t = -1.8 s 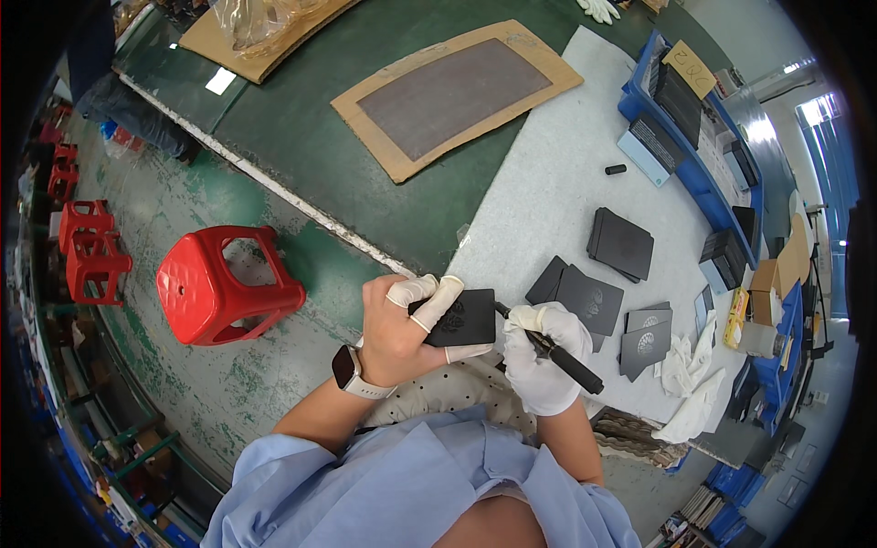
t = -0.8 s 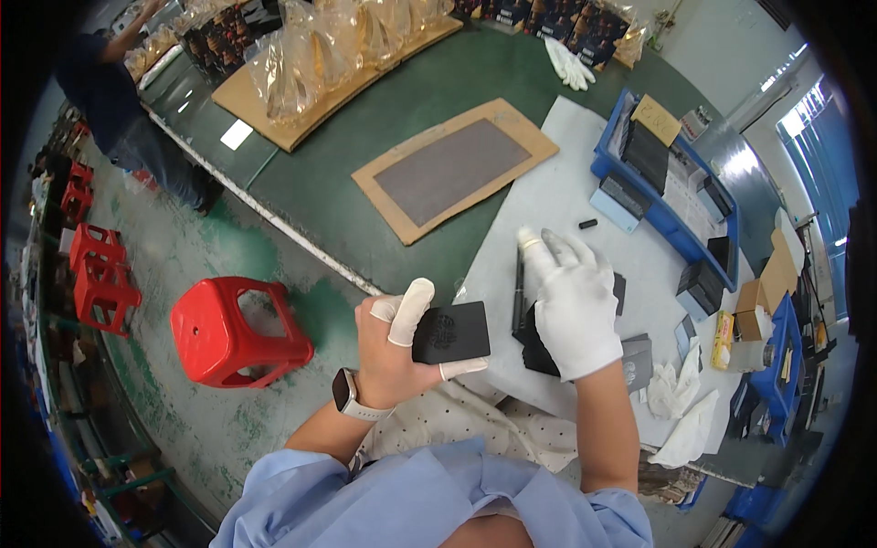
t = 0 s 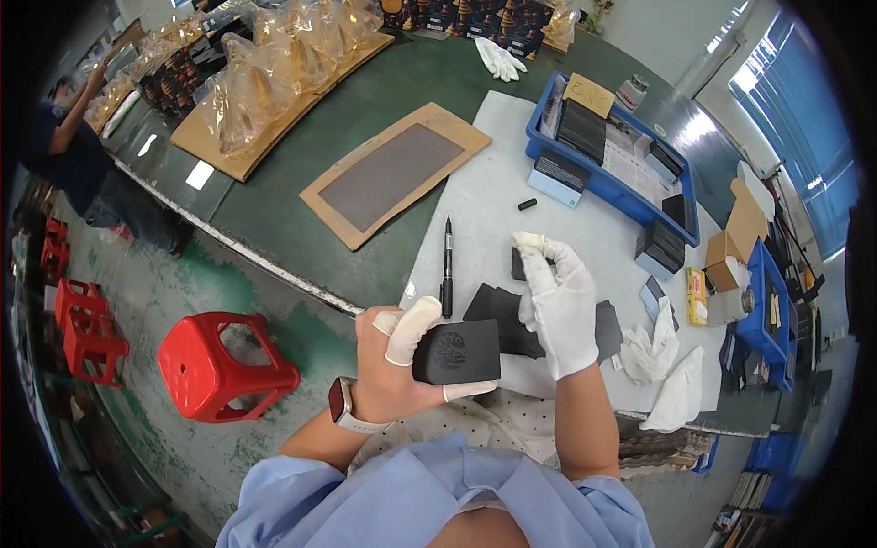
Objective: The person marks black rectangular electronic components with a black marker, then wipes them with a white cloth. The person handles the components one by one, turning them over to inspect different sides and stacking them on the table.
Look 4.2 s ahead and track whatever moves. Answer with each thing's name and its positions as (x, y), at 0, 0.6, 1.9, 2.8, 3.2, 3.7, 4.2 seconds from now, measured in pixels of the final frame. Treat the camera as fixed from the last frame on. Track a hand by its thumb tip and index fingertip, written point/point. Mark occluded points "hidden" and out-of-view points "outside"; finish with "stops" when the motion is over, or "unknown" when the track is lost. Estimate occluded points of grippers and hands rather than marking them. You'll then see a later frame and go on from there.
black card with black and light-blue reverse: (456, 352) (468, 356) (475, 336) (496, 350) (499, 368) (510, 344) (494, 350)
left hand: (486, 380)/(439, 300) (492, 384)/(453, 304) (470, 378)/(444, 304) (478, 386)/(455, 290) (476, 399)/(467, 299) (490, 389)/(464, 289) (480, 391)/(476, 316)
right hand: (506, 268)/(507, 250) (516, 293)/(522, 267) (517, 354)/(506, 302) (549, 307)/(561, 274) (553, 302)/(562, 269) (546, 304)/(541, 272) (574, 289)/(554, 266)

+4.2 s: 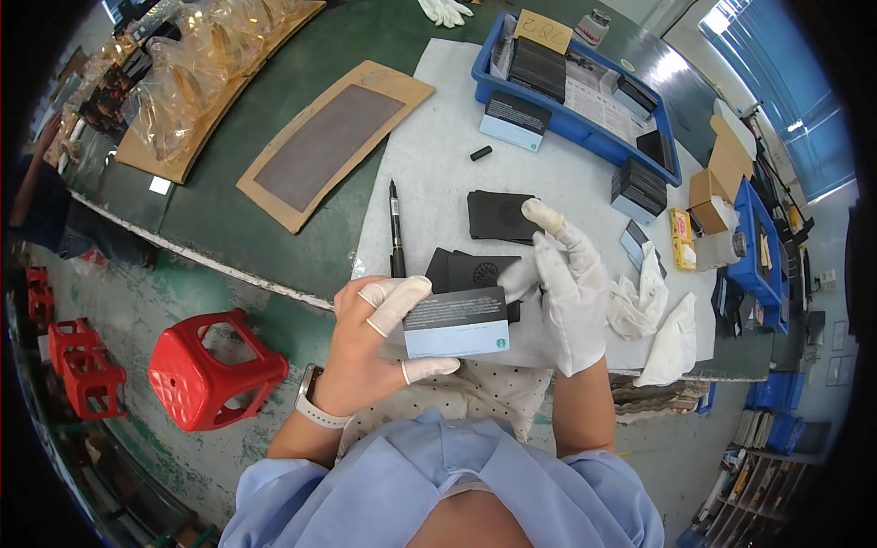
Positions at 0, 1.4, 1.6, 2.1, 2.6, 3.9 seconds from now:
black card with black and light-blue reverse: (456, 323) (438, 294) (417, 298) (344, 209) hidden (319, 165)
left hand: (449, 369)/(430, 288) (423, 347)/(441, 371) (402, 352)/(416, 378) (353, 291)/(353, 306) (372, 249)/(350, 266) (368, 252)/(349, 271)
right hand: (539, 245)/(513, 221) (522, 318)/(440, 321) (451, 363)/(419, 328) (349, 212)/(351, 208) (299, 175)/(289, 182) (314, 151)/(280, 154)

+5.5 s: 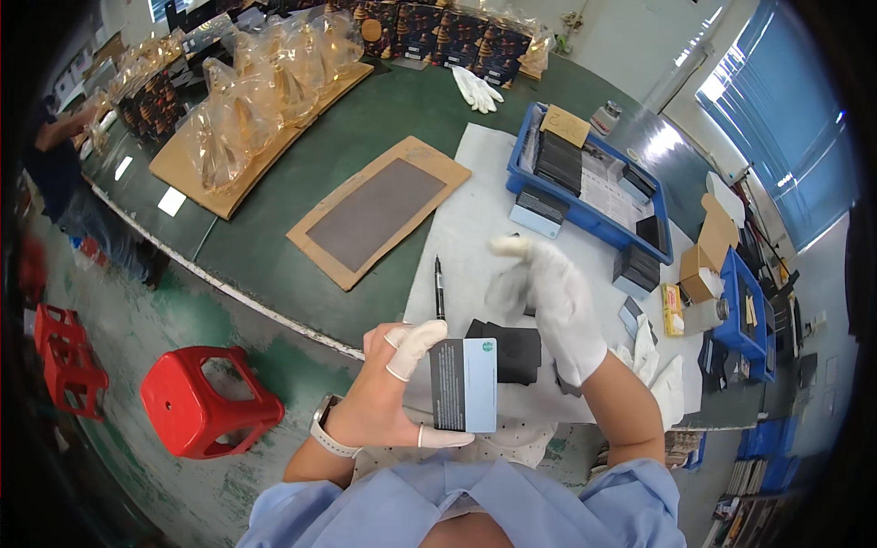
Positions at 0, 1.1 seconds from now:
black card with black and light-blue reverse: (463, 385) (478, 372)
left hand: (463, 439)/(446, 332) (471, 409)/(466, 343)
right hand: (506, 281)/(483, 262) (518, 290)/(506, 267)

